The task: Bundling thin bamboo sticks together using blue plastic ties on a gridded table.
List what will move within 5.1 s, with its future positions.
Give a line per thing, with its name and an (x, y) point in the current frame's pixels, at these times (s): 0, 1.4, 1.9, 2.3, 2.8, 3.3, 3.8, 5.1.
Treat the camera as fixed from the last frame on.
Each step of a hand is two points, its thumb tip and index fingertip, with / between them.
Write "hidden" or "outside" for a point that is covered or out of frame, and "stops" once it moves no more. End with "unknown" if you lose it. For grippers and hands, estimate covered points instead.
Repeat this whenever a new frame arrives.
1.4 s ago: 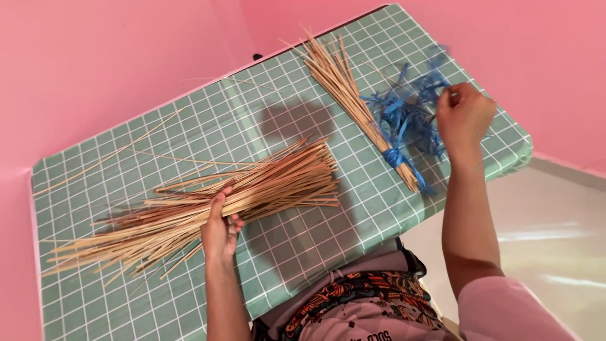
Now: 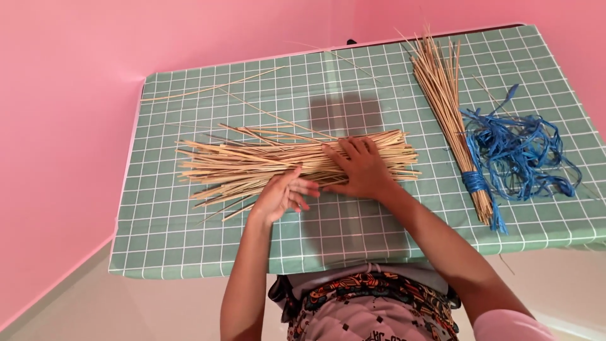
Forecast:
small bundle of bamboo sticks: (453, 131) (447, 116) (329, 118) (308, 157) (281, 168) (291, 159) (297, 166) hidden
blue plastic tie: (473, 181) hidden (414, 147) (392, 141) (437, 129) (444, 119) stops
left hand: (299, 167)/(316, 185) (336, 179)/(343, 190) (382, 144)/(377, 128) (318, 149)/(320, 145) (278, 159)/(276, 156) (291, 154)/(290, 151) (325, 146)/(323, 146) (284, 156)/(302, 162)
right hand: (321, 191)/(326, 150) (452, 162)/(467, 155) (399, 158)/(404, 152) (372, 161)/(375, 164) (445, 119)/(442, 131) (476, 144)/(438, 151) (336, 170)/(331, 147) (327, 139)/(324, 122)

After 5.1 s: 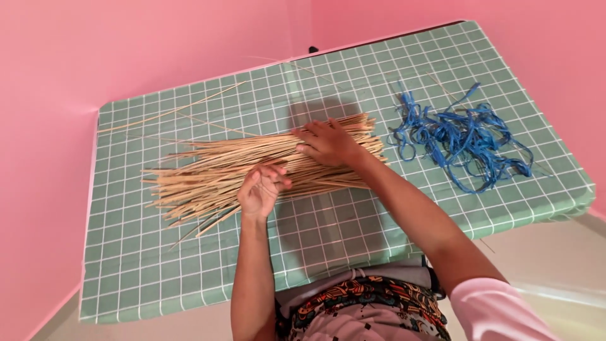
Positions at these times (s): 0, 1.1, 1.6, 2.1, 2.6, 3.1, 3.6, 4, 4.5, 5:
handful of thin bamboo sticks: hidden hidden (272, 179) (269, 178) (267, 174) (261, 169) (262, 172) stops
left hand: (255, 172)/(274, 175) (281, 174)/(292, 192) (292, 158)/(304, 161) (273, 156)/(295, 170) (279, 158)/(299, 161) (259, 155)/(281, 166) (247, 159)/(284, 162) (243, 161)/(277, 164) (239, 162)/(272, 156) (249, 160)/(285, 165)
right hand: (297, 149)/(292, 132) (313, 150)/(315, 152) (312, 171)/(305, 170) (330, 144)/(331, 142) (329, 162)/(323, 166) (361, 148)/(369, 125) (356, 149)/(367, 133) (351, 152)/(367, 129) (353, 154)/(360, 133) (348, 155)/(353, 146)

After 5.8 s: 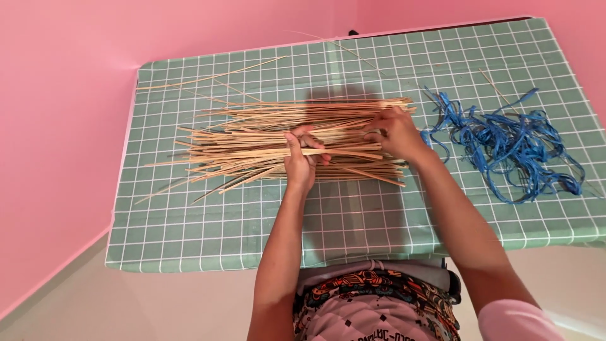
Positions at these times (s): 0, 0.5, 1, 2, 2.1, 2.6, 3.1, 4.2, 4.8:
left hand: (284, 135)/(311, 127) (283, 135)/(318, 140) (288, 136)/(320, 133) (293, 135)/(320, 147) (292, 135)/(320, 149) (289, 135)/(315, 129) (283, 136)/(307, 129) (291, 133)/(313, 140) (289, 134)/(313, 142)
right hand: (365, 136)/(364, 130) (364, 136)/(362, 132) (383, 116)/(380, 116) (368, 159)/(387, 127) (370, 153)/(382, 130) (366, 154)/(367, 150) (366, 137)/(366, 136) (395, 147)/(424, 120) (384, 154)/(398, 131)

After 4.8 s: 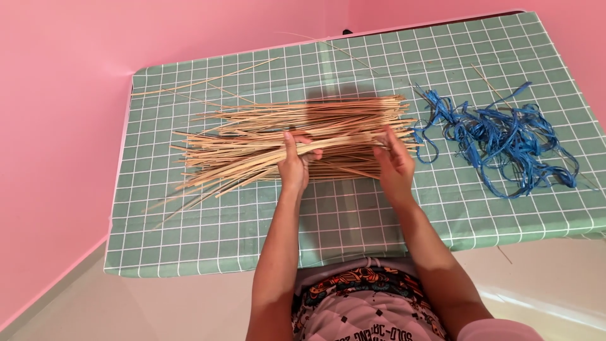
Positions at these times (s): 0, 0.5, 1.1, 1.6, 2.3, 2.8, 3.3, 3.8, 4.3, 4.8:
left hand: (282, 135)/(306, 142) (289, 136)/(313, 148) (280, 137)/(309, 137) (300, 136)/(313, 126) (289, 136)/(311, 148) (279, 136)/(306, 150) (282, 136)/(311, 138) (296, 136)/(299, 137) (313, 139)/(327, 142) (280, 136)/(297, 138)
right hand: (377, 152)/(390, 129) (377, 145)/(377, 138) (363, 135)/(359, 135) (358, 137)/(357, 141) (373, 151)/(377, 128) (369, 138)/(359, 135) (387, 124)/(377, 122) (370, 133)/(358, 130) (353, 145)/(347, 146) (385, 138)/(390, 109)

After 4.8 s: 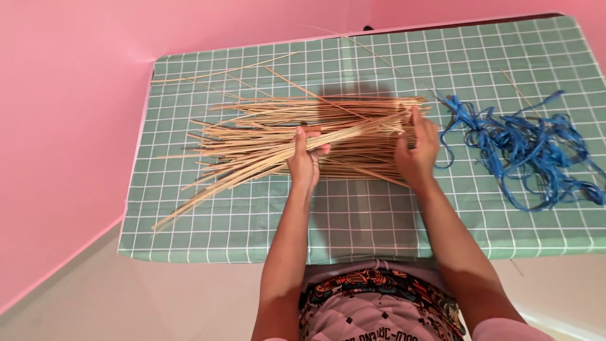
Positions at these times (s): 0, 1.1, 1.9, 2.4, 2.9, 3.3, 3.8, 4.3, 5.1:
left hand: (297, 130)/(314, 133) (306, 129)/(323, 139) (305, 130)/(325, 146) (312, 132)/(331, 151) (311, 131)/(316, 124) (305, 129)/(317, 130) (319, 129)/(325, 132) (312, 131)/(316, 131) (300, 128)/(313, 133)
right hand: (404, 138)/(412, 109) (386, 150)/(382, 121) (392, 142)/(386, 138) (413, 124)/(410, 125) (390, 132)/(388, 137) (392, 135)/(389, 142) (390, 136)/(384, 142) (383, 134)/(392, 129) (390, 141)/(405, 112)

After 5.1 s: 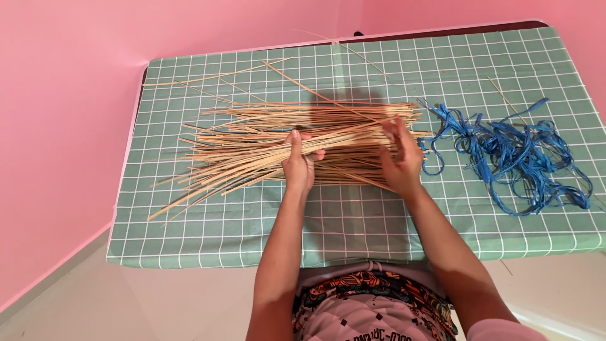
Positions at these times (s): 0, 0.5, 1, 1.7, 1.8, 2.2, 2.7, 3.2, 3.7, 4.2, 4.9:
handful of thin bamboo sticks: (291, 151) (293, 152) (296, 154) (292, 154) (293, 155) (294, 155) (294, 155) (297, 152) (303, 141) (307, 141) (312, 150)
left hand: (294, 133)/(306, 138) (299, 133)/(315, 139) (301, 134)/(318, 148) (291, 135)/(315, 148) (292, 135)/(316, 149) (293, 135)/(318, 149) (306, 136)/(327, 148) (316, 133)/(331, 131) (310, 127)/(325, 131) (321, 125)/(334, 129) (323, 129)/(341, 141)
right hand: (382, 146)/(396, 117) (369, 145)/(376, 128) (375, 144)/(380, 140) (404, 131)/(392, 128) (407, 132)/(394, 128) (383, 143)/(380, 143) (394, 133)/(388, 132) (399, 130)/(395, 129) (395, 138)/(406, 121) (402, 152)/(439, 125) (421, 151)/(435, 135)

